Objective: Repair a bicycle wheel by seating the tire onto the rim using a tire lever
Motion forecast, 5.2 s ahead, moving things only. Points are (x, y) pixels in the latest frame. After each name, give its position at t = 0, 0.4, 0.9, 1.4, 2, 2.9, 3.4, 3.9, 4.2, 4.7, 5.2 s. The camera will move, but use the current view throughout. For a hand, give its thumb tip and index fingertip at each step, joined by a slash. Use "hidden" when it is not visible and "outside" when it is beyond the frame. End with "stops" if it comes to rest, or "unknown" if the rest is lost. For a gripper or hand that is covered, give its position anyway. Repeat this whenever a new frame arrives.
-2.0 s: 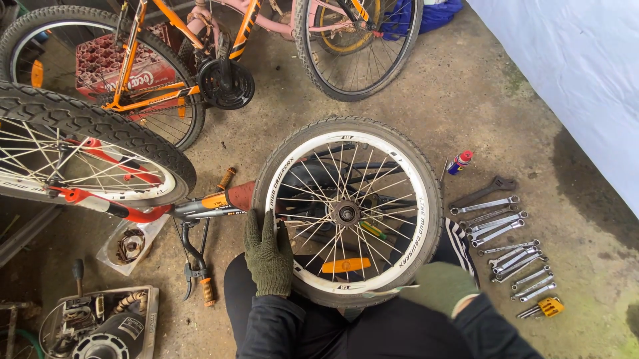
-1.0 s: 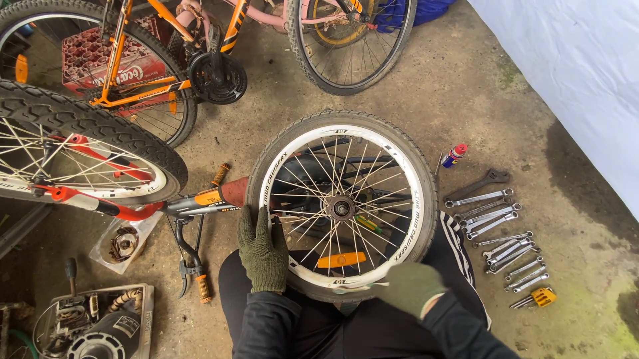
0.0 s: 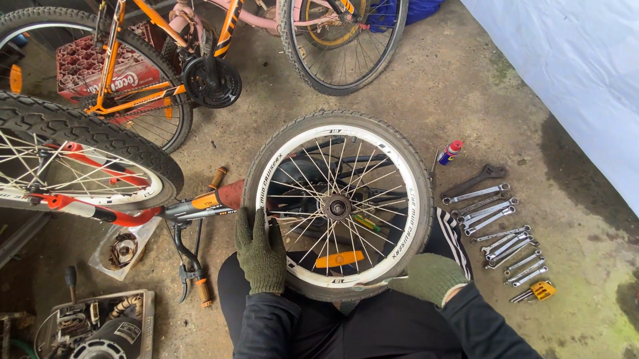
white and green toothbrush-like tool: (379, 284) (410, 273) (348, 287) (316, 278) (307, 269) (293, 259) (275, 234) (272, 210) (272, 231) (301, 266) (269, 217)
left hand: (275, 228)/(259, 209) (264, 233)/(244, 206) (261, 232)/(239, 217) (273, 245)/(241, 227) (268, 249)/(247, 227) (265, 253)/(245, 229) (263, 251)/(247, 230) (265, 241)/(242, 224) (260, 233)/(236, 229) (260, 246)/(246, 228) (258, 246)/(244, 228)
right hand: (392, 283)/(410, 274) (424, 275)/(447, 273) (361, 289)/(391, 291) (315, 280)/(347, 289) (330, 294)/(318, 268) (321, 282)/(306, 252) (308, 263)/(294, 232) (295, 243)/(300, 226) (296, 268)/(295, 245) (330, 293)/(313, 262) (300, 248)/(288, 219)

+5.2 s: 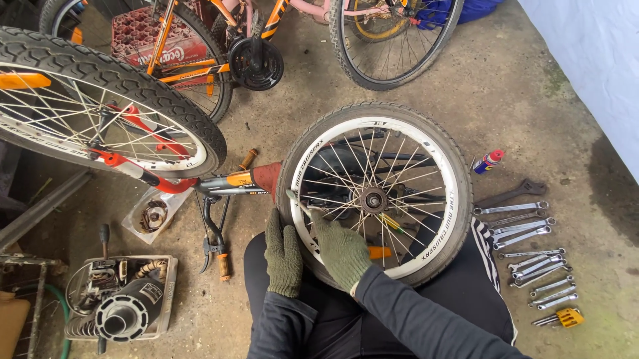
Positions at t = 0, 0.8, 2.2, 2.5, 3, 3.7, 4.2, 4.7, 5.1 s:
white and green toothbrush-like tool: (301, 204) (332, 262) (475, 239) (466, 209) (437, 173) (383, 140) (331, 151) (302, 207) (314, 252)
left hand: (288, 231)/(276, 212) (288, 230)/(276, 212) (304, 233)/(272, 214) (310, 222)/(272, 210) (307, 222)/(267, 214) (309, 222)/(268, 209) (303, 221)/(270, 211) (297, 212)/(272, 211) (296, 232)/(273, 212)
right hand: (328, 239)/(319, 209) (355, 288)/(346, 258) (501, 264)/(498, 261) (472, 235)/(482, 249) (433, 196)/(444, 207) (378, 162)/(389, 177) (338, 188)/(342, 194) (319, 232)/(332, 232) (331, 275)/(339, 266)

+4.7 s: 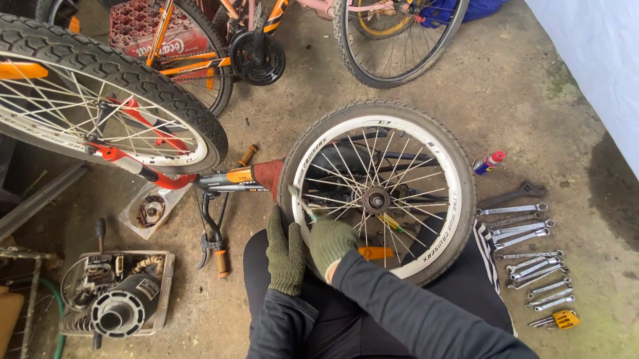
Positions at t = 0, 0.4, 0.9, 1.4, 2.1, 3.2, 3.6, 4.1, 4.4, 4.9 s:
white and green toothbrush-like tool: (305, 205) (316, 251) (326, 257) (325, 263) (346, 277) (386, 300) (393, 297) (343, 280) (359, 282) (398, 279)
white-rimmed bicycle wheel with tire: (376, 199) (376, 201) (376, 200) (373, 203) (373, 203) (373, 205) (373, 205) (369, 204) stops
left hand: (300, 211)/(274, 208) (298, 230)/(276, 210) (299, 231)/(275, 211) (312, 260)/(315, 234) (330, 274)/(338, 264) (361, 301)/(376, 292) (376, 303)/(381, 293) (309, 270)/(316, 257) (323, 278)/(327, 270) (361, 292)/(365, 289)
right hand: (321, 231)/(334, 231) (332, 275)/(341, 265) (344, 278)/(348, 276) (337, 282)/(347, 292) (361, 291)/(376, 302) (399, 311)/(411, 327) (407, 307)/(418, 314) (363, 296)/(374, 311) (381, 294)/(396, 305) (418, 280)/(429, 276)

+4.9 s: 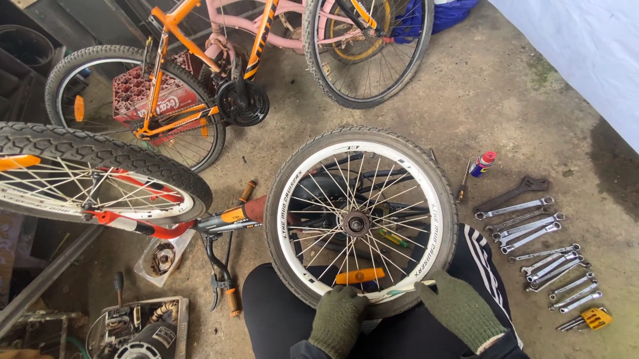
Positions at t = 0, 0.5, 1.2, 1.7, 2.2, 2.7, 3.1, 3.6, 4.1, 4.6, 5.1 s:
white and green toothbrush-like tool: (397, 291) (408, 288) (348, 299) (354, 293) (358, 295) (375, 292) (395, 284) (414, 280) (408, 284) (354, 300) (367, 296)
left hand: (361, 309)/(365, 305) (380, 313)/(380, 307) (312, 301)/(315, 288) (315, 296)/(316, 289) (321, 295)/(321, 292) (337, 303)/(337, 297) (358, 314)/(361, 303) (383, 305)/(390, 297) (374, 309)/(379, 300) (317, 301)/(320, 289) (329, 301)/(329, 297)
right hand: (418, 290)/(431, 283) (430, 284)/(442, 274) (367, 310)/(388, 314) (381, 306)/(391, 306) (385, 305)/(397, 308) (398, 292)/(411, 296) (416, 283)/(429, 280) (437, 273)/(445, 268) (431, 276)/(440, 267) (375, 314)/(392, 316) (389, 302)/(405, 307)

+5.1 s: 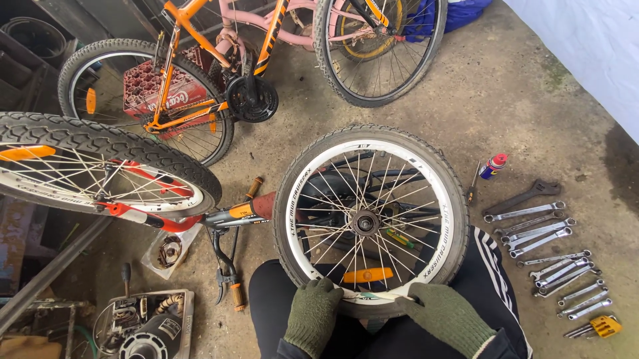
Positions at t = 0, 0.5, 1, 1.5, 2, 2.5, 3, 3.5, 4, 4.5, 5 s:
white and green toothbrush-like tool: (375, 296) (411, 283) (424, 282) (358, 305) (365, 291) (384, 284) (419, 274) (403, 278) (358, 289) (362, 280) (374, 275)
left hand: (337, 300)/(337, 296) (375, 307)/(379, 299) (391, 308)/(395, 299) (318, 296)/(324, 284) (327, 295)/(331, 286) (348, 302)/(355, 292) (392, 304)/(396, 295) (369, 312)/(375, 296) (314, 293)/(318, 277) (321, 291)/(325, 278) (338, 299)/(342, 287)
right hand: (399, 303)/(414, 309) (434, 282)/(442, 278) (452, 278)/(458, 270) (378, 328)/(391, 327) (399, 301)/(402, 297) (407, 280)/(417, 282) (438, 259)/(436, 255) (420, 268)/(424, 265) (386, 301)/(390, 296) (389, 290)/(389, 279) (396, 278)/(398, 267)

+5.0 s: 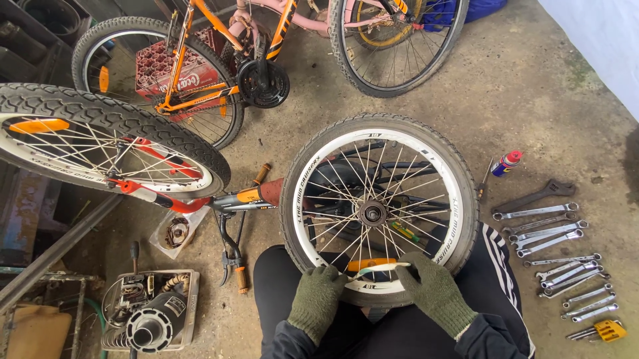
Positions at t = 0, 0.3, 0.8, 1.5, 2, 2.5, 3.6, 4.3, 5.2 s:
white and green toothbrush-like tool: (377, 268) (400, 266) (415, 268) (339, 233) (335, 228) (330, 222) (316, 171) (337, 151) (385, 139)
left hand: (340, 289)/(345, 278) (369, 298)/(377, 284) (387, 306)/(393, 288) (299, 251)/(305, 234) (294, 240)/(299, 220) (291, 236)/(295, 214) (301, 203)/(295, 195) (307, 178)/(308, 167) (347, 157)/(351, 143)
right hand: (399, 272)/(402, 261) (413, 259)/(418, 251) (424, 257)/(432, 247) (395, 282)/(390, 270) stops

